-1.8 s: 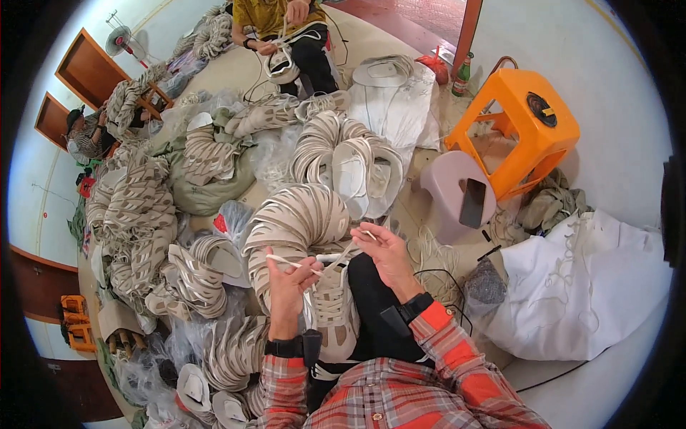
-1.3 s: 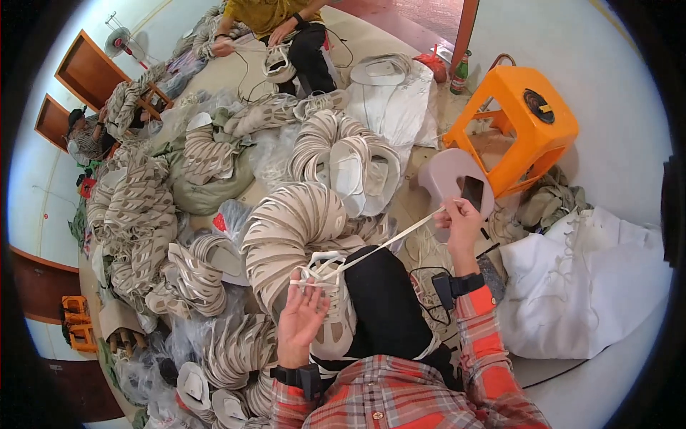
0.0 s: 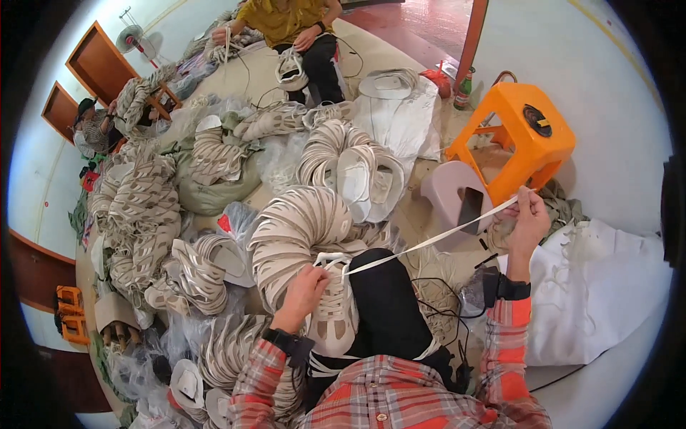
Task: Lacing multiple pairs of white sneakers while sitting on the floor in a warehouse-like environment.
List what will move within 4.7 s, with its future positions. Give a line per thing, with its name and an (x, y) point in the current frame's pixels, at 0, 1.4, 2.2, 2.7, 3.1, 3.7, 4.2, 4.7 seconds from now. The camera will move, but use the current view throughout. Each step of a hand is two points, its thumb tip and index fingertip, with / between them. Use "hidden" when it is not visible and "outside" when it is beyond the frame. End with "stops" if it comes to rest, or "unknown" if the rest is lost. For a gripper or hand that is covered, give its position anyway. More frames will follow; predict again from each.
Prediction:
beige and white sneaker upper: (334, 308) (331, 306) (331, 294) (334, 308) (335, 311) (328, 307) stops
flat white shoelace: (359, 268) (333, 290) (358, 298) (337, 281) (339, 277) (326, 281) (329, 280) (321, 281)
left hand: (328, 282)/(328, 277) (314, 288)/(314, 283) (375, 325)/(381, 320) (321, 286)/(321, 281) (338, 275)/(339, 274) (311, 253)/(311, 249) (302, 266)/(304, 267) (231, 264)/(236, 264)
right hand: (522, 190)/(517, 191) (353, 285)/(362, 288) (442, 239)/(440, 231) (354, 282)/(356, 280) (352, 282)/(352, 279) (346, 287)/(344, 279) (359, 281)/(359, 278) (359, 300)/(360, 295)

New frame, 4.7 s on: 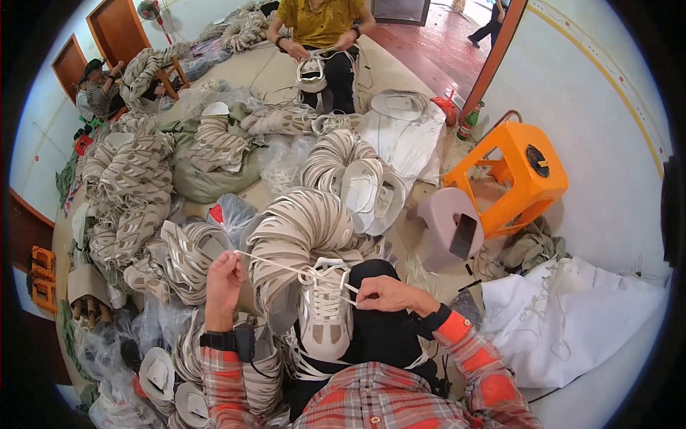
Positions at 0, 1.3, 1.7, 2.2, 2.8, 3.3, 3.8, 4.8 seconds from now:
beige and white sneaker upper: (327, 311) (333, 318) (334, 318) (330, 314) (330, 320) (325, 312) (291, 321) hidden
flat white shoelace: (323, 284) (334, 287) (335, 290) (330, 290) (331, 301) (324, 293) hidden hidden
curved stack of nested sneaker uppers: (298, 223) (298, 223) (298, 223) (298, 223) (298, 223) (290, 230) (300, 223) (313, 234)
left hand: (233, 255)/(238, 257) (328, 240)/(334, 240) (333, 250)/(339, 254) (325, 247)/(331, 250) (339, 250)/(349, 252) (277, 291)/(253, 265) (265, 270)/(257, 241) (356, 291)/(361, 299)
right hand: (359, 306)/(359, 302) (339, 234)/(338, 235) (343, 245)/(344, 244) (345, 298)/(351, 305) (335, 275)/(334, 271) (344, 264)/(342, 274) (274, 282)/(279, 277) (353, 262)/(357, 252)

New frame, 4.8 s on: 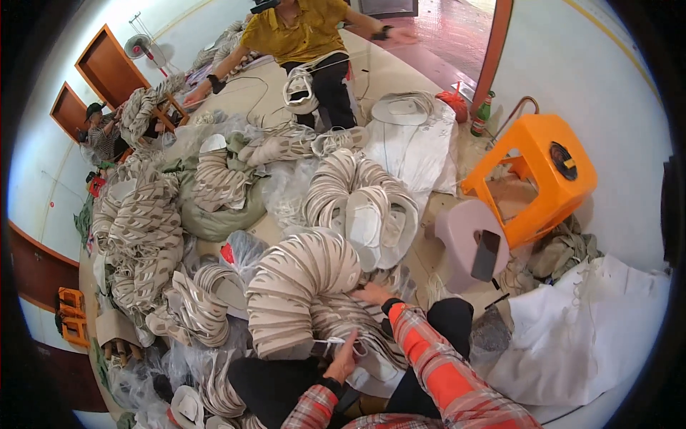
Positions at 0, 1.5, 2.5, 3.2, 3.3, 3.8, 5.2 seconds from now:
curved stack of nested sneaker uppers: (303, 273) (248, 348) (221, 334) (247, 290) (259, 294) (272, 300) (272, 300)
beige and white sneaker upper: hidden (338, 364) (312, 361) (322, 379) (322, 379) (325, 357) (330, 374)
left hand: (354, 330)/(362, 335) (317, 352)/(315, 339) (298, 342)/(297, 336) (268, 342)/(268, 332) (274, 338)/(275, 327) (280, 302)/(300, 300) (308, 348)/(294, 340)
right hand: (350, 295)/(354, 282) (352, 313)/(329, 279) (339, 324)/(306, 301) (322, 339)/(307, 328) (321, 341)/(303, 331) (327, 312)/(313, 302) (304, 369)/(308, 351)

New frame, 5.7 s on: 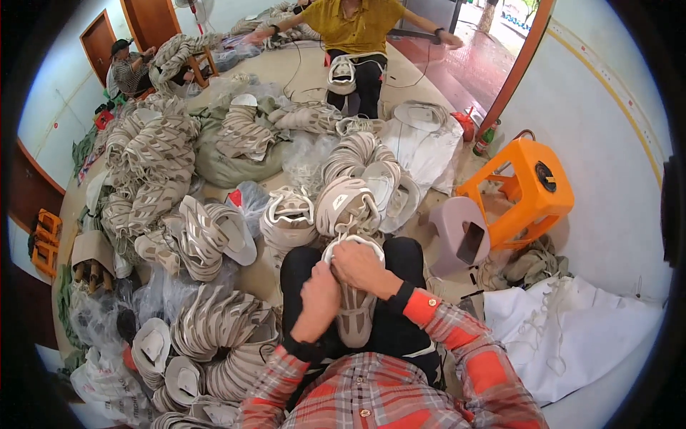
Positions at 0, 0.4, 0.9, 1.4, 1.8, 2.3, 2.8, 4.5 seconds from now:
beige and white sneaker upper: (355, 295) (351, 290) (357, 293) (355, 290) (356, 294) (354, 295) (347, 288) (341, 288)
left hand: (333, 277)/(325, 273) (336, 295)/(328, 278) (362, 271)/(353, 255) (344, 260)/(339, 255) (354, 276)/(362, 258) (363, 281)/(361, 262) (335, 294)/(324, 270) (180, 343)/(174, 345)
right hand: (335, 261)/(340, 256) (366, 253)/(367, 242) (364, 265)/(368, 249) (373, 265)/(373, 254) (380, 271)/(381, 266) (367, 263)/(366, 257) (397, 328)/(397, 321) (487, 280)/(484, 275)

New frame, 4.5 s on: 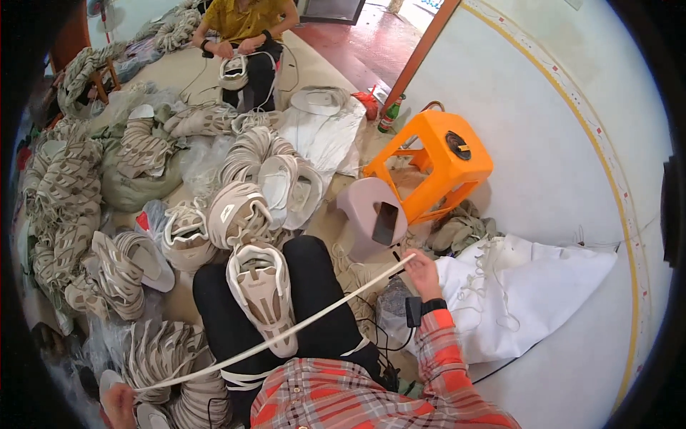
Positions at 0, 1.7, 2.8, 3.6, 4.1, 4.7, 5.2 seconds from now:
beige and white sneaker upper: (264, 295) (279, 292) (278, 290) (271, 295) (265, 299) (271, 292) (271, 292)
flat white shoelace: (281, 337) (277, 324) (278, 332) (273, 329) (265, 327) (273, 327) (277, 329)
left hand: (131, 392)/(128, 395) (268, 330)/(265, 323) (271, 330)/(269, 323) (249, 309)/(250, 311) unknown
right hand: (414, 259)/(410, 255) (291, 321)/(284, 314) (281, 330)/(292, 327) (305, 353)/(319, 358) (479, 259)/(485, 263) (302, 354)/(298, 344) (414, 247)/(405, 221)

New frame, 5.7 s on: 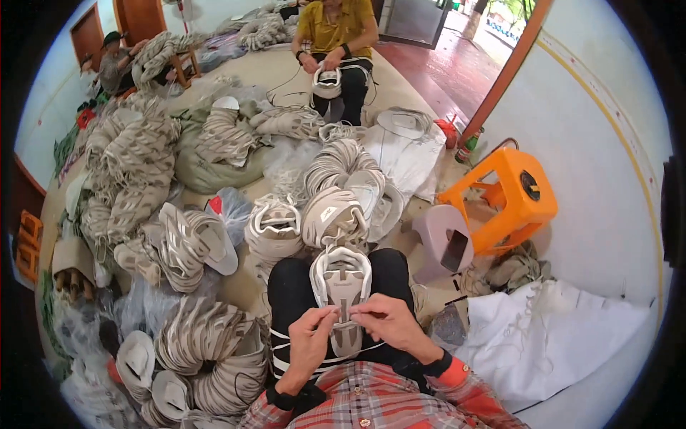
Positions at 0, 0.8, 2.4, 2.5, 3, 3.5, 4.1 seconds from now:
flat white shoelace: (345, 324) (350, 327) (363, 366) (359, 352) (351, 326) stops
left hand: (334, 317)/(336, 309) (340, 319)/(340, 317) (180, 290)/(190, 304) (169, 310)/(176, 319) (349, 326)/(352, 315) (349, 321)/(352, 321) (345, 318)/(345, 310)
right hand: (358, 316)/(356, 315) (347, 314)/(344, 311) (641, 250)/(632, 241) (634, 251)/(624, 243) (363, 327)/(365, 327) (357, 324)/(359, 323) (364, 327)/(363, 324)

